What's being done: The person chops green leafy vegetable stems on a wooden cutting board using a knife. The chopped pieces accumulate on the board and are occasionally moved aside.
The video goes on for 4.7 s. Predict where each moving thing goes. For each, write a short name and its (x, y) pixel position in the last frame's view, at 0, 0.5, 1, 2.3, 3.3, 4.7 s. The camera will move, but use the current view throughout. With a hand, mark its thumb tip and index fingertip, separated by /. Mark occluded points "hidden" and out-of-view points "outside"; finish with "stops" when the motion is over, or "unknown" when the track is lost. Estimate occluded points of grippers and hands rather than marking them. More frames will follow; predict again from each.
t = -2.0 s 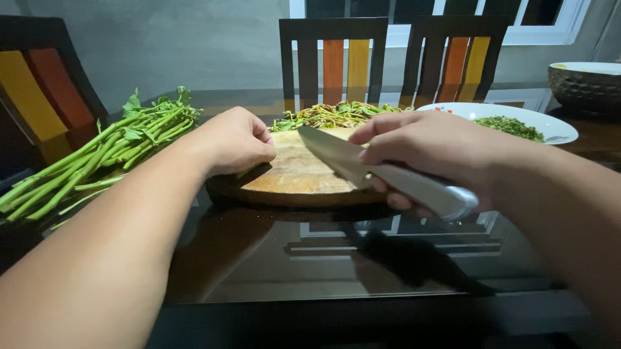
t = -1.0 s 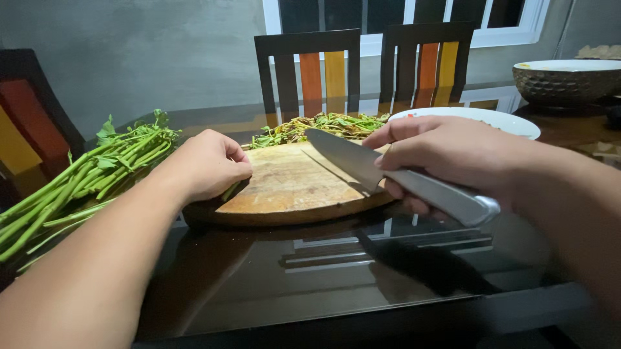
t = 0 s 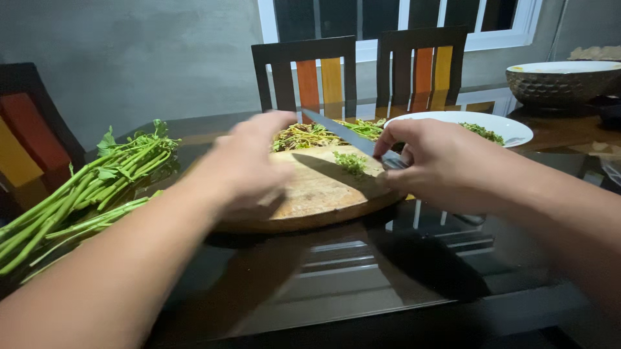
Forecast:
steel kitchen knife: (386, 157) (387, 171) (391, 174) (352, 149) (293, 186) (303, 193)
short green stem piece: hidden hidden hidden (232, 192) (249, 189) hidden
small heap of chopped greens: (350, 163) (354, 173) (351, 172) (333, 157) hidden hidden
left hand: (282, 168)/(289, 116) (350, 200)/(354, 159) (365, 205)/(365, 170) (139, 119)/(192, 153) (239, 189)/(250, 181) (256, 190)/(257, 192)
right hand: (384, 182)/(385, 159) (390, 198)/(384, 178) (389, 195)/(383, 173) (360, 136)/(346, 154) (285, 187)/(278, 156) (291, 190)/(281, 175)

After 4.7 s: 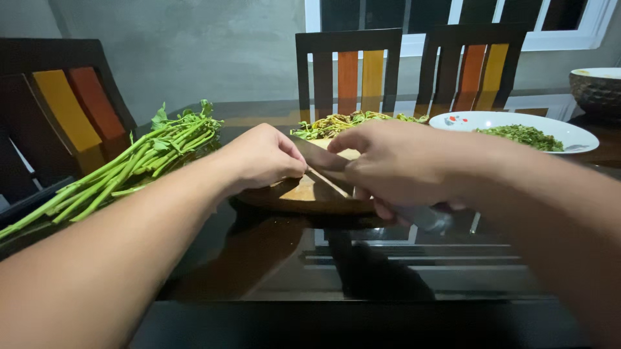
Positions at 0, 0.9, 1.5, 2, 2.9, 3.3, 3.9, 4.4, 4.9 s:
steel kitchen knife: (354, 178) (373, 185) (342, 172) (381, 161) (358, 183) (344, 162) (395, 181) (373, 191) (347, 169)
right hand: (345, 173)/(332, 158) (373, 183)/(365, 180) (320, 157)/(328, 161) (383, 146)/(361, 141) (337, 167)/(337, 165) (304, 157)/(322, 155) (392, 173)/(374, 163) (383, 192)/(361, 180) (309, 153)/(324, 151)

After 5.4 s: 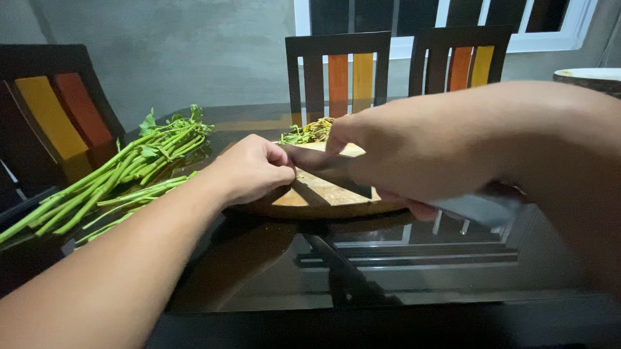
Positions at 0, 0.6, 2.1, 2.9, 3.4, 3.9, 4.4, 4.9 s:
steel kitchen knife: (374, 179) (370, 197) (371, 198) (359, 198) (331, 171) (373, 174) (369, 206) (335, 185)
right hand: (356, 168)/(357, 162) (377, 196)/(360, 192) (381, 194)/(363, 187) (351, 191)/(345, 186) (309, 160)/(314, 153) (378, 166)/(349, 149) (375, 204)/(356, 195) (308, 172)/(328, 175)

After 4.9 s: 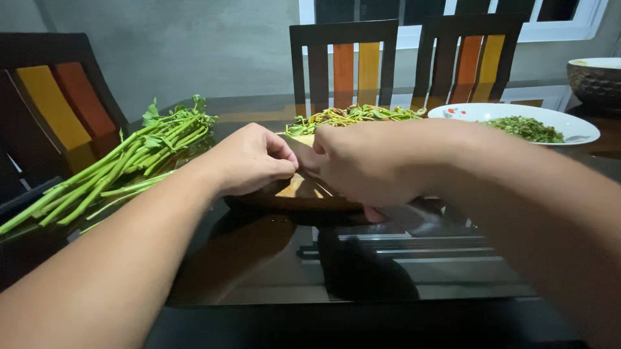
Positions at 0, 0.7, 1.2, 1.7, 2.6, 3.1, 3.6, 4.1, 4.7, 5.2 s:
steel kitchen knife: (340, 174) (388, 169) (386, 196) (359, 183) (380, 173) (367, 198) (340, 179) (326, 148) (372, 187) (362, 197)
right hand: (313, 161)/(333, 165) (390, 151)/(369, 140) (389, 194)/(370, 184) (338, 165)/(344, 165) (379, 168)/(362, 155) (369, 192)/(354, 176) (324, 164)/(328, 161) (308, 144)/(305, 144) (373, 184)/(353, 168) (363, 199)/(349, 180)

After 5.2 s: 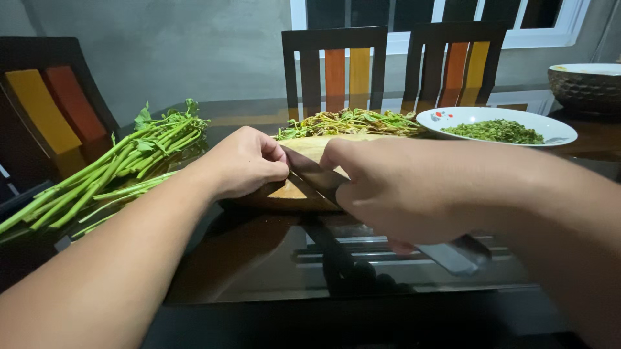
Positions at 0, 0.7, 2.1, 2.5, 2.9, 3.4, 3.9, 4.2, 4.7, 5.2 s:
steel kitchen knife: (355, 197) (330, 170) (328, 169) (358, 163) (356, 200) (341, 193) (337, 152) (360, 161) (352, 198) (329, 186)
right hand: (356, 198)/(342, 181) (286, 155)/(311, 162) (286, 155)/(311, 167) (325, 156)/(346, 147) (367, 201)/(344, 178) (318, 177)/(341, 190) (314, 148)/(314, 146) (355, 154)/(338, 144) (354, 195)/(349, 188) (312, 177)/(318, 175)

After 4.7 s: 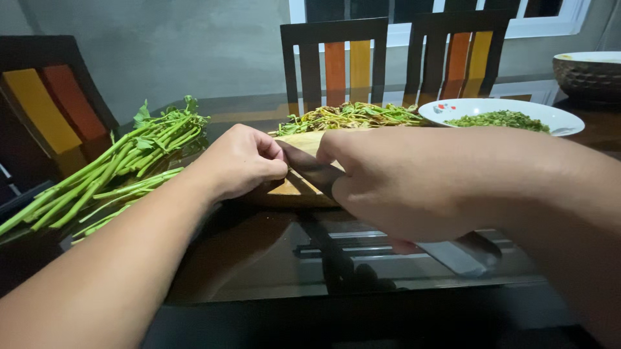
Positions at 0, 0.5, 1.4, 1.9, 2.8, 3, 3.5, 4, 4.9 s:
steel kitchen knife: (353, 192) (330, 181) (362, 181) (354, 196) (325, 159) (345, 145) (357, 183) (348, 193) (330, 145)
right hand: (355, 189)/(350, 182) (313, 172)/(319, 170) (368, 182)/(345, 167) (365, 198)/(349, 173) (294, 156)/(305, 155) (339, 130)/(321, 120) (360, 180)/(340, 168) (354, 190)/(338, 179) (327, 134)/(314, 119)

